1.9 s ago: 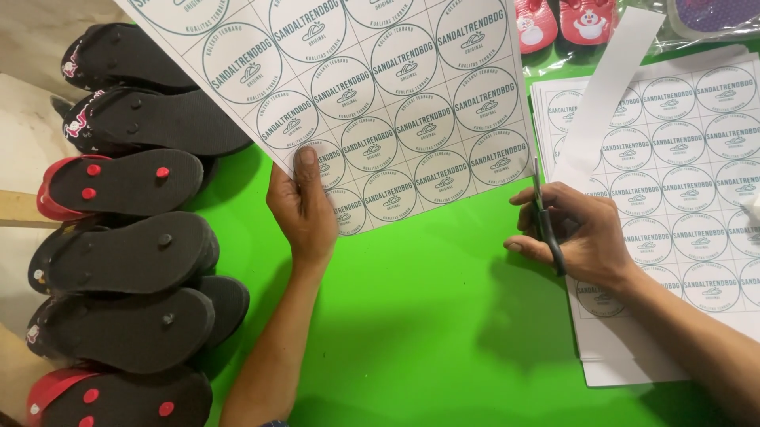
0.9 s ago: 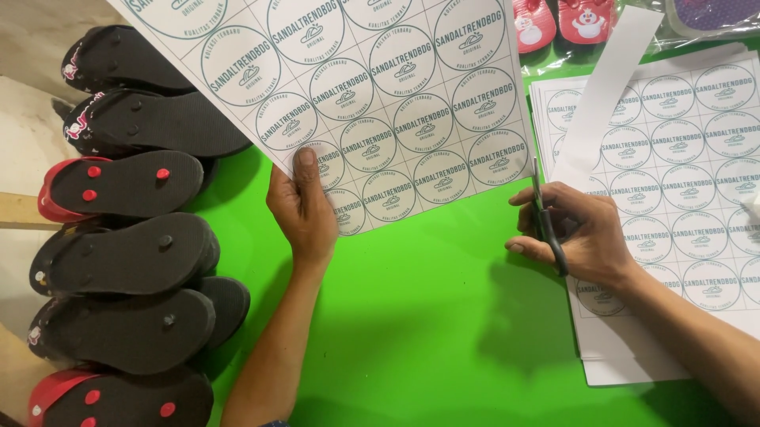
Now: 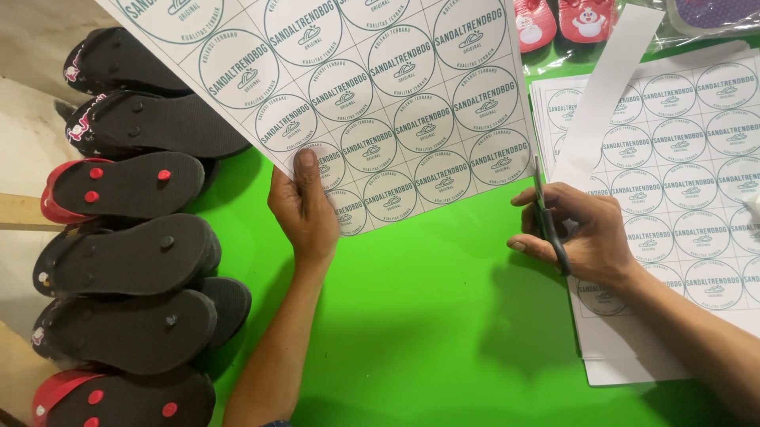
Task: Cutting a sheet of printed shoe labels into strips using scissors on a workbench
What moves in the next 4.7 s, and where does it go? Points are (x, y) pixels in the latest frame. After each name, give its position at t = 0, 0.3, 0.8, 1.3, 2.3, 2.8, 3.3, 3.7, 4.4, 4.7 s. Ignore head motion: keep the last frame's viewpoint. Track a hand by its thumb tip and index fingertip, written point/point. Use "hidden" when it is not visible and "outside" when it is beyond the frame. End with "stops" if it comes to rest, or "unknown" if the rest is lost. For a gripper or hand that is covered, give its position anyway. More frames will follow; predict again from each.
printed label sheet: (360, 95) (357, 95) (356, 93) (368, 98) (370, 98) (373, 100) (382, 103) (384, 102) (387, 103) (393, 105)
left hand: (304, 157)/(317, 149) (302, 158)/(314, 146) (301, 157)/(315, 149) (311, 158)/(325, 156) (317, 163)/(331, 159) (323, 163)/(337, 159) (328, 162)/(345, 162) (330, 162)/(348, 164) (333, 161)/(348, 166) (336, 159)/(350, 159)
right hand: (513, 242)/(517, 207) (511, 242)/(518, 208) (511, 241)/(519, 206) (512, 242)/(516, 203) (514, 241)/(523, 223) (512, 235)/(526, 225) (512, 233)/(526, 224) (513, 231)/(528, 224) (516, 230)/(526, 217) (517, 230)/(525, 214)

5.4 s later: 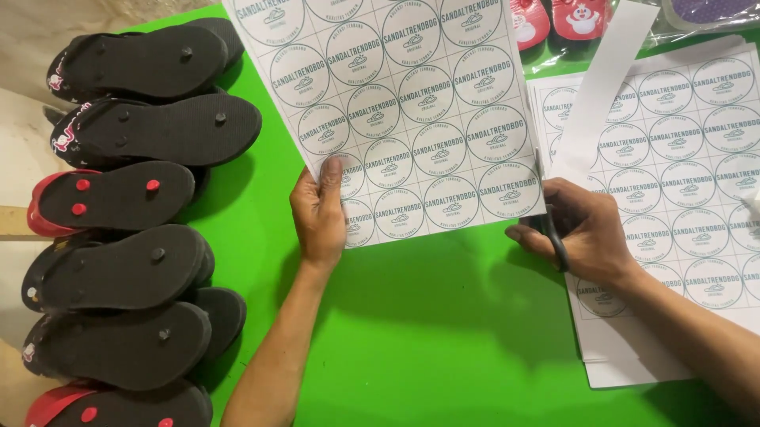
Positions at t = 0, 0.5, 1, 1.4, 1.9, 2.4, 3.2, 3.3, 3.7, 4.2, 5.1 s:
printed label sheet: (398, 113) (386, 109) (387, 109) (392, 111) (395, 113) (399, 114) (403, 115) (403, 116) (413, 117) (415, 116) (424, 117)
black-handled scissors: (549, 219) (550, 219) (551, 220) (553, 222) (555, 222) (556, 222) (559, 223) stops
left hand: (333, 165)/(349, 166) (327, 168)/(341, 166) (328, 169)/(337, 157) (332, 170)/(344, 183) (333, 174)/(346, 183) (336, 178)/(355, 179) (338, 177)/(359, 177) (339, 176)/(358, 175) (345, 180)/(363, 179) (346, 180)/(363, 180) (352, 180)/(367, 183)
right hand: (512, 233)/(520, 214) (512, 231)/(521, 211) (515, 228)/(524, 213) (517, 225)/(520, 203) (521, 225)/(527, 205) (527, 234)/(525, 197) (530, 237)/(528, 200) (523, 236)/(529, 198) (522, 222)/(532, 191) (520, 227)/(533, 195) (521, 219)/(533, 188)

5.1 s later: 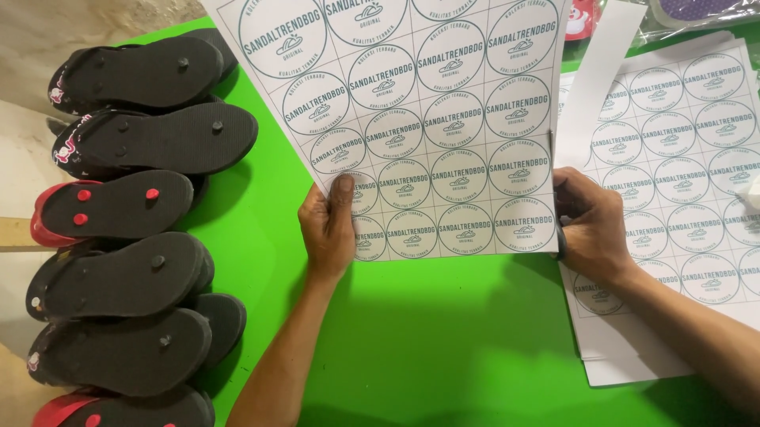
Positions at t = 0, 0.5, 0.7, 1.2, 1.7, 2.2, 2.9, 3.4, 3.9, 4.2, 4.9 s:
printed label sheet: (413, 122) (417, 122) (419, 125) (422, 119) (425, 121) (420, 117) (428, 119) (427, 120) (434, 123) (436, 123) (440, 126)
black-handled scissors: (558, 225) (560, 211) (562, 220) (560, 214) (561, 212) (562, 213) (564, 213) (563, 212) (566, 210) stops
left hand: (345, 187)/(361, 189) (346, 186)/(365, 180) (350, 183)/(358, 208) (351, 182)/(359, 208) (351, 182)/(361, 207) (351, 180)/(360, 205) (354, 180)/(361, 206) (354, 183)/(365, 202) (355, 183)/(364, 207) stops
right hand: (515, 219)/(526, 187) (514, 211)/(528, 178) (517, 214)/(527, 179) (514, 212)/(524, 180) (518, 209)/(526, 176) (521, 210)/(527, 176) (520, 209)/(528, 172) (522, 206)/(528, 173) (528, 204)/(533, 166) stops

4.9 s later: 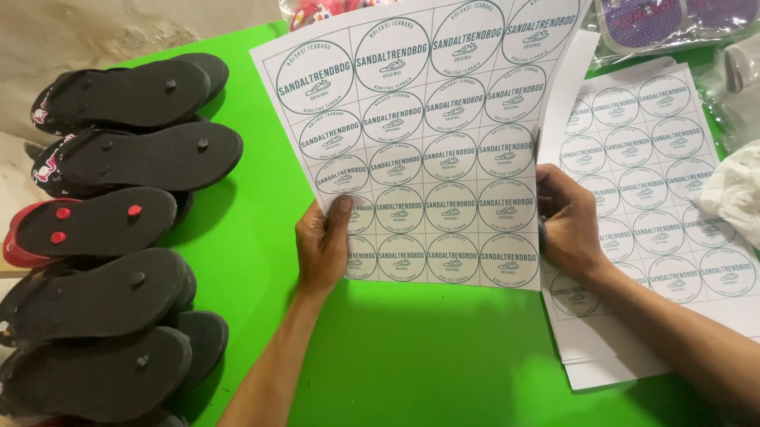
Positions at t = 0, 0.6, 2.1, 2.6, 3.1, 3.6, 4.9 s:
printed label sheet: (423, 147) (424, 150) (438, 160) (423, 161) (408, 176) (418, 186) (424, 192)
black-handled scissors: (541, 223) (543, 222) (547, 218) (536, 224) (523, 215) (530, 217) (534, 222)
left hand: (346, 201)/(354, 224) (346, 203)/(354, 225) (351, 200)/(360, 222) (347, 226)/(360, 194) (323, 195)/(341, 195) (328, 209)/(340, 195) (332, 209)/(356, 208)
right hand: (506, 216)/(511, 182) (506, 214)/(511, 184) (509, 208)/(521, 174) (507, 208)/(516, 185) (495, 220)/(499, 199) stops

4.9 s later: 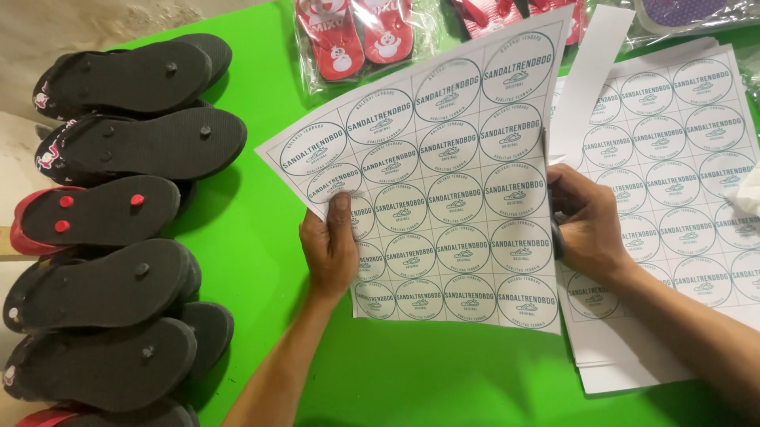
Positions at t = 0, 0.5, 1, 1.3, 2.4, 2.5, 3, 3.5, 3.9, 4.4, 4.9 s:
printed label sheet: (437, 185) (438, 186) (446, 195) (447, 195) (444, 198) (445, 197) (443, 202) (430, 194) stops
black-handled scissors: (555, 218) (556, 220) (559, 222) (559, 222) (560, 219) (560, 219) (560, 219) (546, 202) (542, 200) (546, 194) (542, 203)
left hand: (340, 202)/(365, 200) (344, 203)/(369, 203) (349, 204)/(371, 198) (350, 204)/(373, 199) (352, 203)/(375, 203) (353, 202)/(375, 206) (355, 205)/(370, 227) (341, 201)/(360, 217) (341, 201)/(358, 215) (343, 202)/(360, 219) (355, 193)/(365, 198)
right hand: (512, 217)/(522, 189) (513, 218)/(524, 188) (516, 210)/(527, 185) (519, 208)/(528, 185) (517, 210)/(530, 186) (518, 209)/(529, 184) (515, 210)/(530, 185) (506, 199)/(512, 159) (506, 198)/(507, 162) (507, 198)/(507, 161) (505, 203)/(507, 169)

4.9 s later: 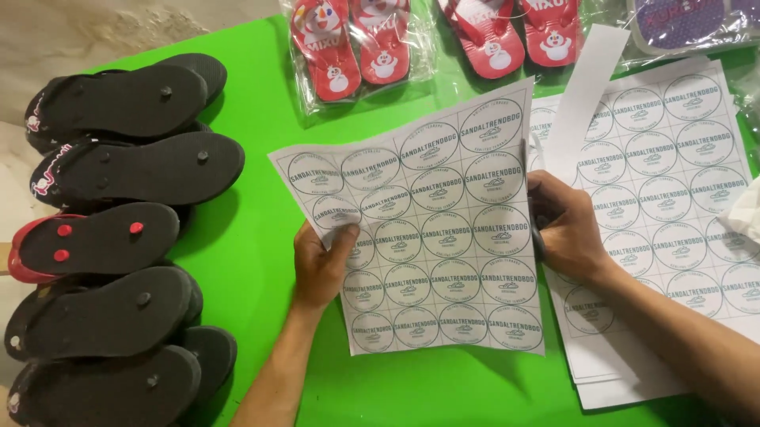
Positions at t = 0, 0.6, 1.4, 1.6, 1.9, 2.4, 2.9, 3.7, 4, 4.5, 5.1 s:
printed label sheet: (425, 223) (422, 220) (421, 226) (423, 224) (420, 224) (421, 219) (424, 224) (426, 227) (427, 229) (430, 231) (435, 238)
left hand: (353, 219)/(362, 223) (337, 214)/(350, 230) (342, 218)/(353, 233) (342, 223)/(354, 234) (344, 217)/(357, 229) (344, 216)/(357, 226) (347, 222)/(359, 233) (347, 224)/(359, 236) (348, 227)/(358, 242) (351, 225)/(361, 241) (353, 220)/(362, 237)
right hand: (500, 228)/(501, 193) (503, 228)/(502, 193) (503, 230)/(498, 192) (502, 229)/(498, 191) (503, 227)/(501, 190) (505, 226)/(504, 193) (503, 226)/(504, 189) (505, 227)/(507, 187) (506, 229)/(509, 189) (510, 227)/(514, 188) (513, 226)/(520, 189)

